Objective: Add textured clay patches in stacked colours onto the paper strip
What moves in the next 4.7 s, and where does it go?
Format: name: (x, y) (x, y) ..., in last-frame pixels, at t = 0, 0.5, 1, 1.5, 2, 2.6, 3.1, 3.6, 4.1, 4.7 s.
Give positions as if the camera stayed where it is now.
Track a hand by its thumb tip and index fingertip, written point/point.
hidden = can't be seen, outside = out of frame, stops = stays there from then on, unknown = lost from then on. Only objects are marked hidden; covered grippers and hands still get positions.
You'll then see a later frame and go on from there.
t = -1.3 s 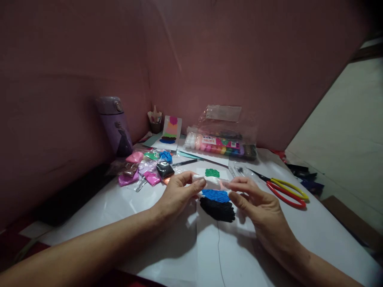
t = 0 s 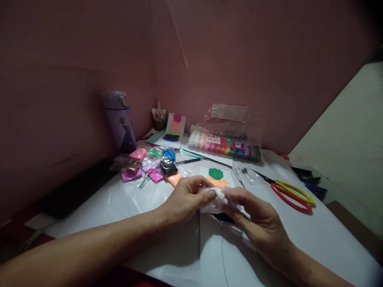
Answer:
small plastic bag of white clay: (217, 199) (219, 198) (218, 192) (214, 189) (216, 192) (223, 198) (219, 199) (223, 204) (221, 203) (218, 200)
left hand: (222, 192)/(217, 194) (224, 194)/(221, 192) (227, 208)/(213, 208) (210, 212)/(207, 218) (211, 213)/(208, 222) (221, 206)/(215, 216) (219, 189)/(216, 189) (222, 195)/(221, 198) (215, 197)/(216, 200) (213, 194)/(215, 198)
right hand: (226, 207)/(223, 201) (230, 211)/(225, 201) (229, 214)/(217, 195) (229, 217)/(214, 195) (233, 216)/(217, 198) (239, 221)/(223, 205) (237, 217)/(232, 201) (237, 217)/(234, 200) (234, 205)/(234, 206) (229, 202)/(226, 198)

